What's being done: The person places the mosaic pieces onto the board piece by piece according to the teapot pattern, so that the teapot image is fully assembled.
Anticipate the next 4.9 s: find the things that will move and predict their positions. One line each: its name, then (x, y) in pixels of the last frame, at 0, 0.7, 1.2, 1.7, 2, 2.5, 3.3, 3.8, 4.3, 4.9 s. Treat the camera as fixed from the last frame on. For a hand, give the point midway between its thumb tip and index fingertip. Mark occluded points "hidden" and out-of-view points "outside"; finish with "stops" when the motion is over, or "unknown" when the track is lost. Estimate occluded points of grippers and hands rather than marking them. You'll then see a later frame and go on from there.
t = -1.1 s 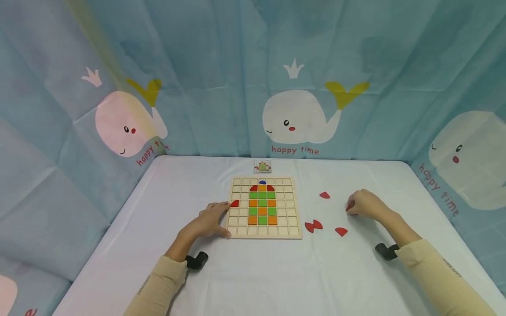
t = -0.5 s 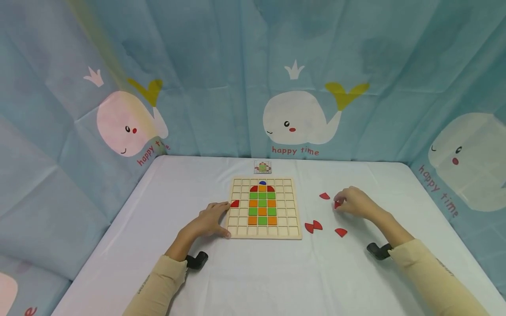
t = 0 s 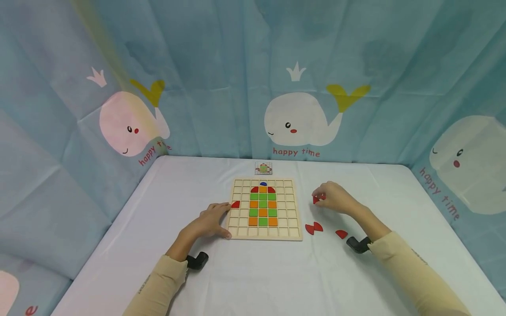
red quarter-circle mosaic piece: (316, 199) (282, 196) (257, 195) (245, 201) stops
right hand: (310, 202) (275, 199) (250, 198) (237, 205) (236, 206) (236, 206) (282, 190) (326, 198) (350, 215) (351, 215)

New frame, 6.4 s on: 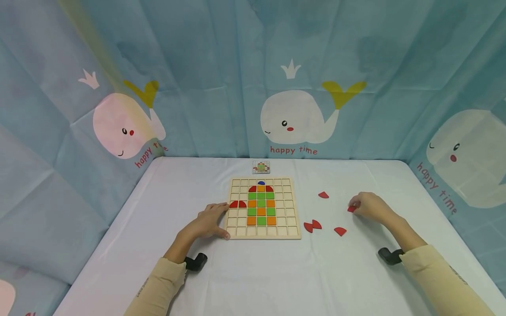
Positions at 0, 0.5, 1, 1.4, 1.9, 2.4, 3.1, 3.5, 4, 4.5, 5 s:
red quarter-circle mosaic piece: (351, 209) (351, 209) (350, 211) (351, 210) (351, 210) (349, 210) (350, 210) (338, 204) (308, 198) (274, 199) (249, 207)
right hand: (349, 213) (349, 211) (347, 213) (346, 214) (345, 214) (346, 213) (346, 214) (334, 208) (303, 202) (269, 204) (242, 211)

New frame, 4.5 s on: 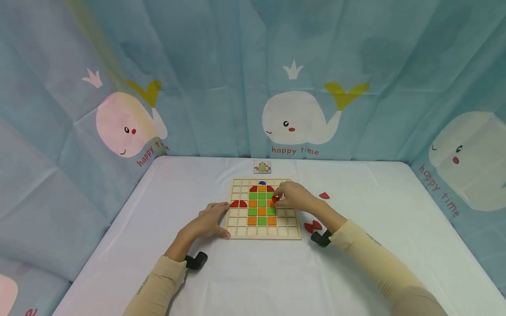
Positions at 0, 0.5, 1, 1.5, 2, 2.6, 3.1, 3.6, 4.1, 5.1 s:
red quarter-circle mosaic piece: (275, 199) (249, 206) (242, 211) stops
right hand: (269, 204) (242, 211) (236, 215) (237, 215) (260, 201) (303, 192) (319, 198) stops

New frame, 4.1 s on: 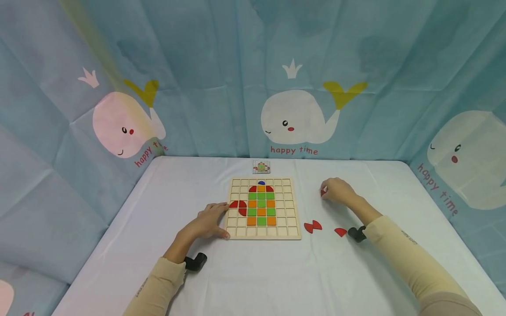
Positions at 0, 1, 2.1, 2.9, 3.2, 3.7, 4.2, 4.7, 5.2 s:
red quarter-circle mosaic piece: (324, 191) (324, 192) (298, 190) (280, 194) stops
right hand: (318, 195) (319, 197) (292, 194) (273, 197) (272, 198) (284, 193) (311, 208) (333, 233) (334, 235)

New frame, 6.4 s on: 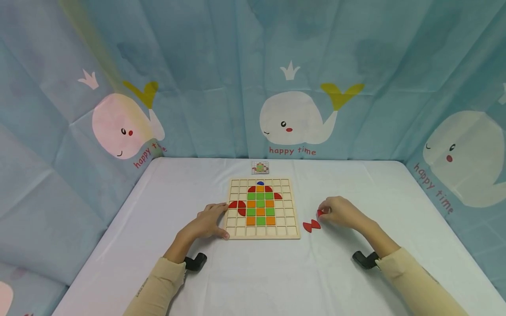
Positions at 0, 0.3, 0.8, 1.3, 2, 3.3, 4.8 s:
red quarter-circle mosaic piece: (321, 212) (311, 209) (298, 203) (287, 201) stops
right hand: (315, 217) (306, 212) (291, 207) (281, 206) (281, 206) (313, 230) (307, 223)

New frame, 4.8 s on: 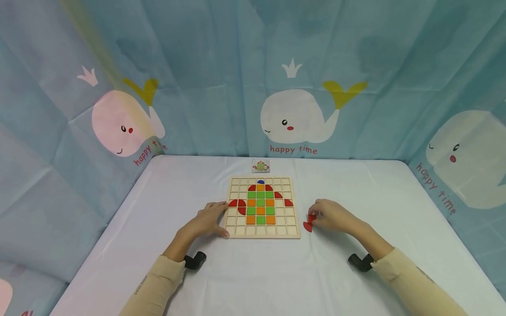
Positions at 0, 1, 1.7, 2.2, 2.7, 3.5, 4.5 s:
red quarter-circle mosaic piece: (311, 218) (291, 210) stops
right hand: (307, 223) (285, 214) (284, 214) (297, 223) (307, 229) stops

